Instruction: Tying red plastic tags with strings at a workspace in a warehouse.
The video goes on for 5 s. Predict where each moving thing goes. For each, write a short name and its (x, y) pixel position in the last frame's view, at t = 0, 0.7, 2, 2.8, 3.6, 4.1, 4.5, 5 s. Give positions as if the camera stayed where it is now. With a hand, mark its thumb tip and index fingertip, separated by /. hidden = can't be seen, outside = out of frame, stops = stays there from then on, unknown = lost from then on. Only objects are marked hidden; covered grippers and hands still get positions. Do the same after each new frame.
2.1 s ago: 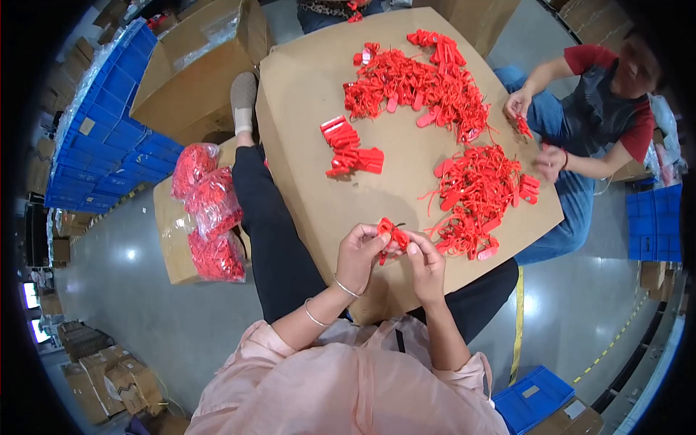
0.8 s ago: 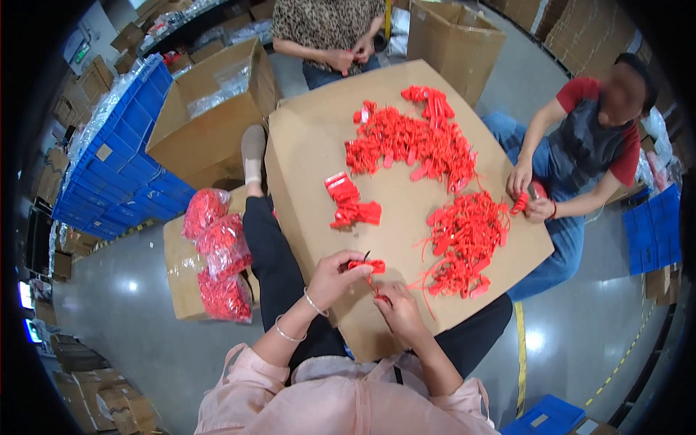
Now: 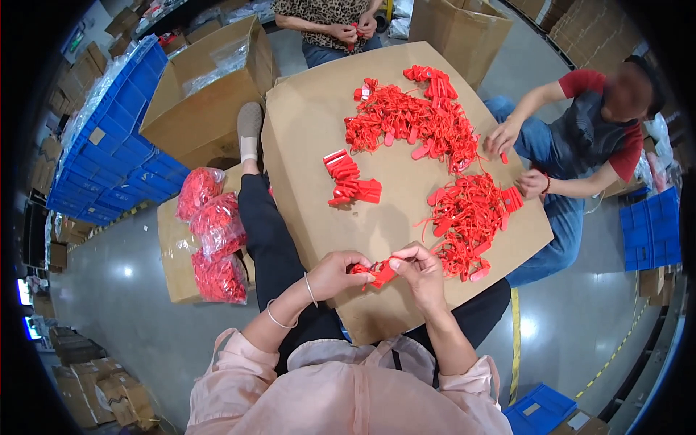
red plastic tag with bundled string: (375, 273) (385, 296) hidden hidden hidden hidden hidden hidden
flat red plastic tag: hidden hidden (338, 199) (383, 263) (330, 229) (361, 236) (363, 233) (344, 234)
red string with attached tag: hidden hidden hidden (428, 269) (358, 236) (383, 244) (381, 239) (364, 241)
left hand: (370, 278)/(370, 271) (362, 271)/(367, 269) (339, 204)/(332, 196) (391, 268)/(386, 263) (343, 231)/(347, 229) (376, 240)/(377, 237) (380, 239)/(380, 234) (354, 241)/(352, 223)
right hand: (393, 262)/(396, 256) (399, 291)/(386, 293) (321, 399)/(272, 358) (415, 290)/(417, 275) (340, 316)/(329, 309) (390, 299)/(386, 282) (363, 305)/(360, 301) (359, 303)/(361, 300)

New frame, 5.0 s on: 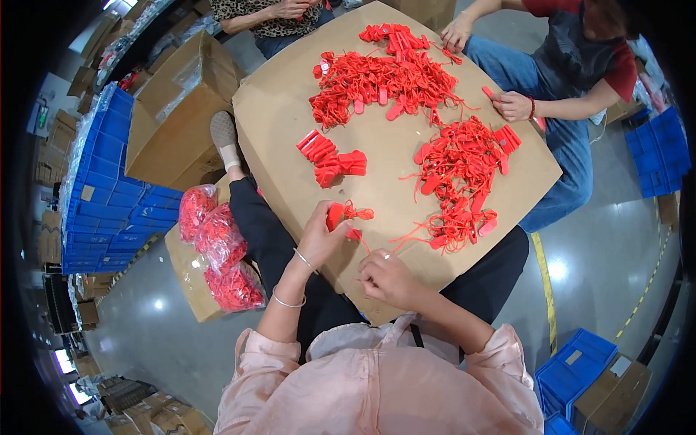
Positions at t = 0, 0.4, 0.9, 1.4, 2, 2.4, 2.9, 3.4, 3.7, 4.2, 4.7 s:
flat red plastic tag: (334, 215) (366, 245) (371, 255) (374, 257) (377, 251) (386, 246) (400, 237) (398, 258) (396, 271) (382, 232) (389, 235)
red string with attached tag: (356, 217) (358, 217) (362, 221) (361, 220) (362, 220) (353, 230) (354, 232) (369, 285) (359, 240) (374, 273) (367, 260)
left hand: (345, 221)/(340, 202) (367, 249)/(369, 237) (371, 260)/(375, 248) (377, 262)/(381, 252) (377, 257)/(383, 239) (385, 247)/(390, 228) (374, 247)/(373, 253) (384, 249)/(390, 254) (386, 262)/(388, 264) (369, 235)/(375, 239) (378, 237)/(379, 238)
right hand: (366, 283)/(367, 279) (391, 260)/(393, 254) (393, 258)/(395, 255) (390, 260)/(393, 256) (389, 259)/(392, 255) (412, 239)/(405, 239) (428, 227)/(427, 224) (393, 251)/(386, 248) (404, 237)/(398, 236) (387, 246)/(383, 244) (390, 251)/(389, 244)

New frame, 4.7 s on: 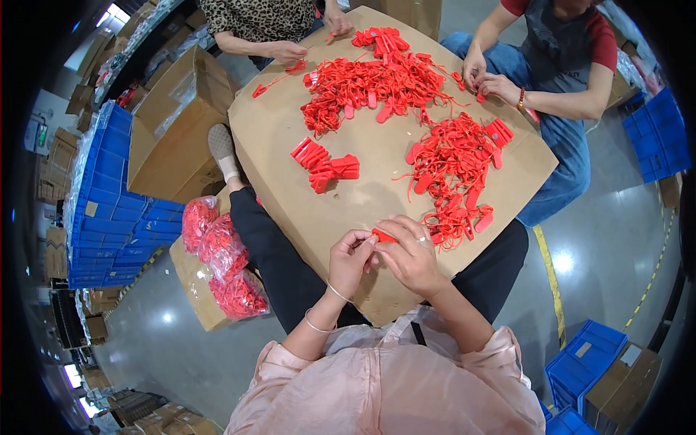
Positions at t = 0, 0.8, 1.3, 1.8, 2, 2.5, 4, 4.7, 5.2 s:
flat red plastic tag: (384, 236) (384, 262) (376, 257) (385, 265) (388, 271) (378, 264) (379, 250) (362, 238) (335, 237)
red string with attached tag: (364, 261) (352, 239) (353, 240) (354, 241) (355, 243) (356, 242) (371, 239) (368, 246) (353, 246)
left hand: (373, 239)/(375, 239) (381, 252)/(382, 247) (374, 244)/(374, 243) (380, 249)/(381, 255) (383, 254)/(385, 260) (364, 245)/(370, 251) (368, 245)/(369, 242) (366, 242)/(366, 230) (339, 239)/(343, 229)
right hand: (385, 251)/(383, 244) (388, 248)/(388, 244) (384, 250)/(385, 247) (385, 244)/(383, 242) (386, 244)/(381, 242) (393, 270)/(389, 263) (392, 241)/(391, 233) (379, 247)/(379, 235) (368, 259)/(370, 252)

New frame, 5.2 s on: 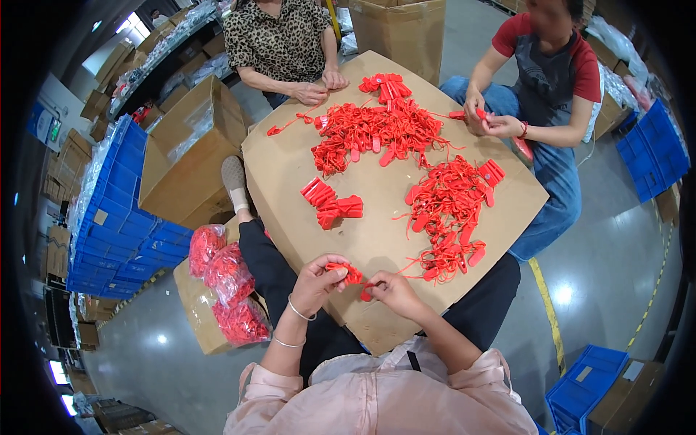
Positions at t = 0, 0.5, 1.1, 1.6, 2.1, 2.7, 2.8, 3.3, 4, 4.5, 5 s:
flat red plastic tag: (338, 269) (346, 283) (357, 282) (397, 146) hidden hidden hidden hidden hidden hidden hidden
red string with attached tag: (355, 278) (367, 283) (371, 289) (397, 146) hidden hidden hidden hidden hidden hidden hidden
flat red plastic tag: hidden hidden hidden hidden hidden hidden hidden (327, 220) (326, 251) (352, 244) (354, 246)
red string with attached tag: hidden hidden hidden hidden hidden hidden hidden hidden (428, 202) (396, 211) (382, 221)
left hand: (342, 271)/(346, 262) (354, 289)/(357, 281) (364, 288)/(367, 281) (251, 289)/(257, 286) (287, 312)/(293, 309) (274, 302)/(282, 298) (253, 293)/(256, 292) (335, 223)/(323, 217) (330, 252)/(323, 250) (367, 241)/(367, 231) (375, 247)/(381, 244)
right hand: (368, 292)/(370, 285) (378, 275)/(377, 266) (380, 283)/(374, 282) (412, 142)/(397, 148) (346, 288)/(338, 290) (376, 319)/(364, 320) (374, 325)/(362, 327) (388, 332)/(377, 330) (429, 207)/(429, 201) (391, 178)/(383, 184) (396, 163)/(380, 170)

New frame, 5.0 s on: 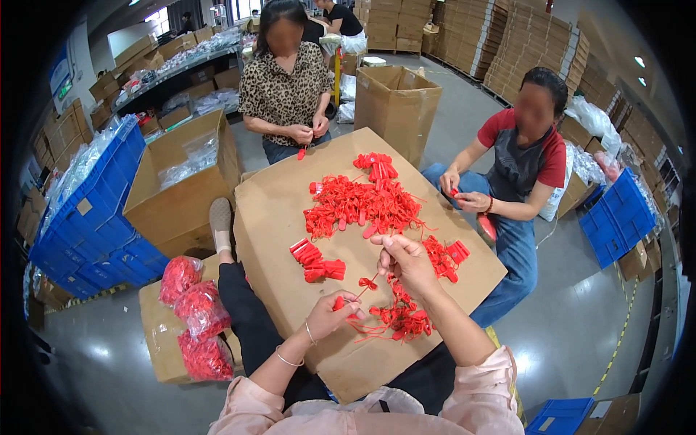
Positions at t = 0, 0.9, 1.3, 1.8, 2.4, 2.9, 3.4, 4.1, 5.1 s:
flat red plastic tag: (338, 303) (327, 298) (333, 315) (340, 322) (341, 324) (357, 315) (368, 307) (355, 311) (360, 342)
red string with attached tag: (368, 285) (358, 331) (355, 333) (350, 336) (352, 329) (353, 324) (329, 333) (334, 335) (337, 347)
left hand: (357, 306)/(362, 304) (340, 302)/(340, 287) (336, 316)/(340, 304) (342, 327)/(349, 314) (345, 330)/(350, 311) (349, 316)/(356, 306) (348, 316)/(349, 314) (346, 306)/(349, 311) (354, 334)/(357, 336)
right hand: (388, 240)/(373, 243) (358, 303)/(348, 298) (361, 318)/(357, 310) (358, 325)/(360, 321) (353, 328)/(353, 322) (368, 308)/(368, 307) (392, 294)/(389, 296) (357, 332)/(352, 328) (367, 316)/(361, 315)

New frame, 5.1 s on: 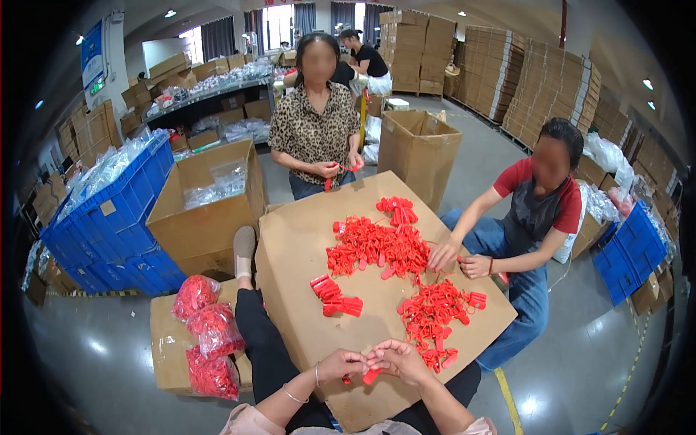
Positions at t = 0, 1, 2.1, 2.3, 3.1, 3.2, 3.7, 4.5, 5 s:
flat red plastic tag: (371, 375) (370, 347) (380, 368) (377, 370) (369, 371) (369, 371) (374, 376) (365, 380) (380, 369)
red string with attached tag: (348, 378) (362, 370) (362, 364) (342, 361) (365, 362) (366, 364) (343, 361) (355, 380) (368, 363)
left hand: (366, 367)/(369, 370) (359, 343)/(361, 352) (375, 364)/(374, 361) (374, 365)/(374, 363) (368, 361)/(370, 360) (369, 361)/(372, 362) (372, 365)/(374, 370) (368, 371)/(364, 376) (368, 372)/(365, 377)
right hand: (381, 351)/(374, 350) (372, 357)/(373, 355) (381, 359)/(382, 359) (379, 360)/(378, 360) (376, 359)/(372, 356) (378, 360)/(375, 359) (379, 357)/(376, 357) (379, 383)/(377, 380) (387, 374)/(386, 370)

